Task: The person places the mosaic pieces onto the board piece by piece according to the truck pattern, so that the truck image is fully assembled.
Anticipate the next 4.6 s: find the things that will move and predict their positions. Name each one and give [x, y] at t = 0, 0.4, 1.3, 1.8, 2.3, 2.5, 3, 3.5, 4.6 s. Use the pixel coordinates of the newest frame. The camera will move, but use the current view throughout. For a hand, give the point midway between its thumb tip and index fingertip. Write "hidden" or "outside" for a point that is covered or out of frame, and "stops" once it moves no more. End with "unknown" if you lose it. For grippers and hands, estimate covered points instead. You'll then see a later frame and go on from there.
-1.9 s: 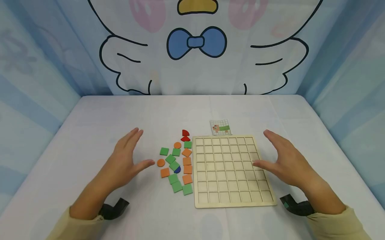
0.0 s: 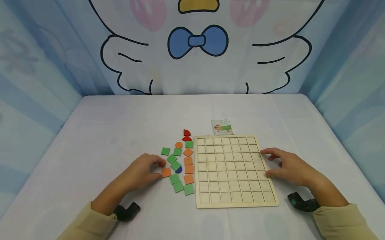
orange square tile: [167, 173] [167, 173] [166, 172] [167, 170] [179, 169] [184, 170] [193, 175] [199, 177] [204, 176]
left hand: [166, 170] [166, 172] [168, 172] [169, 170] [181, 170] [185, 171] [194, 174] [201, 176] [206, 175]

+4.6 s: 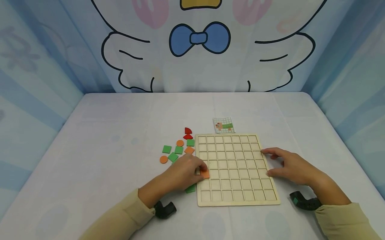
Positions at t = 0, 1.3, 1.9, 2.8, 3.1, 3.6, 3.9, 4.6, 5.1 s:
left hand: [207, 174] [205, 175] [200, 170] [191, 171] [193, 172] [192, 171] [191, 175] stops

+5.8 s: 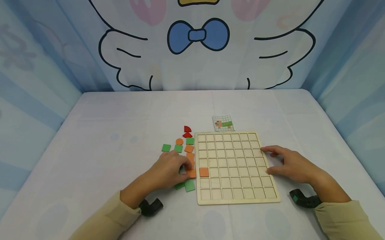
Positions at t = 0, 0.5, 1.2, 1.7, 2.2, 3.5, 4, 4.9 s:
orange square tile: [191, 173] [199, 171] [209, 173] [213, 173] stops
left hand: [193, 174] [200, 171] [210, 172] [212, 172] [214, 171] [208, 167] [197, 164] [191, 167]

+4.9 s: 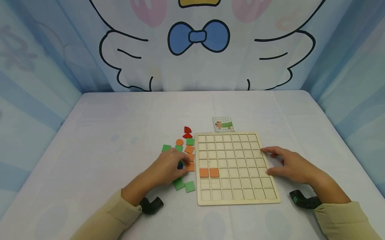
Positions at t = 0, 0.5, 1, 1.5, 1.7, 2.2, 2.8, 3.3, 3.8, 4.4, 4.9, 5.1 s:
orange square tile: [190, 167] [190, 167] [190, 167] [191, 167] [193, 166] [203, 168] [211, 171] [217, 171] [221, 172] [224, 172] stops
left hand: [191, 168] [191, 167] [191, 166] [191, 166] [193, 166] [203, 167] [212, 171] [217, 170] [221, 171] [224, 171] stops

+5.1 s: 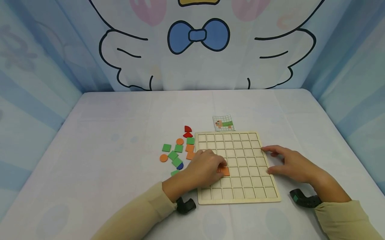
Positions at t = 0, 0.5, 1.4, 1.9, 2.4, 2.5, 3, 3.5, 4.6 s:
left hand: [225, 170] [223, 166] [198, 152] [193, 155] stops

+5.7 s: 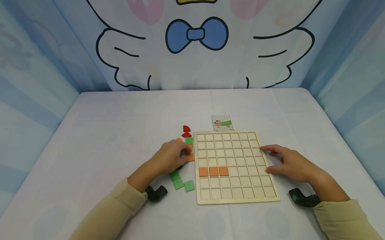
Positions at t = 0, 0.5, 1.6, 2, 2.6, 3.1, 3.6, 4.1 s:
orange square tile: [190, 157] [191, 156] [212, 158] [219, 161] [221, 162] stops
left hand: [191, 156] [193, 156] [214, 158] [220, 159] [222, 160] [223, 160] [219, 157] [207, 152]

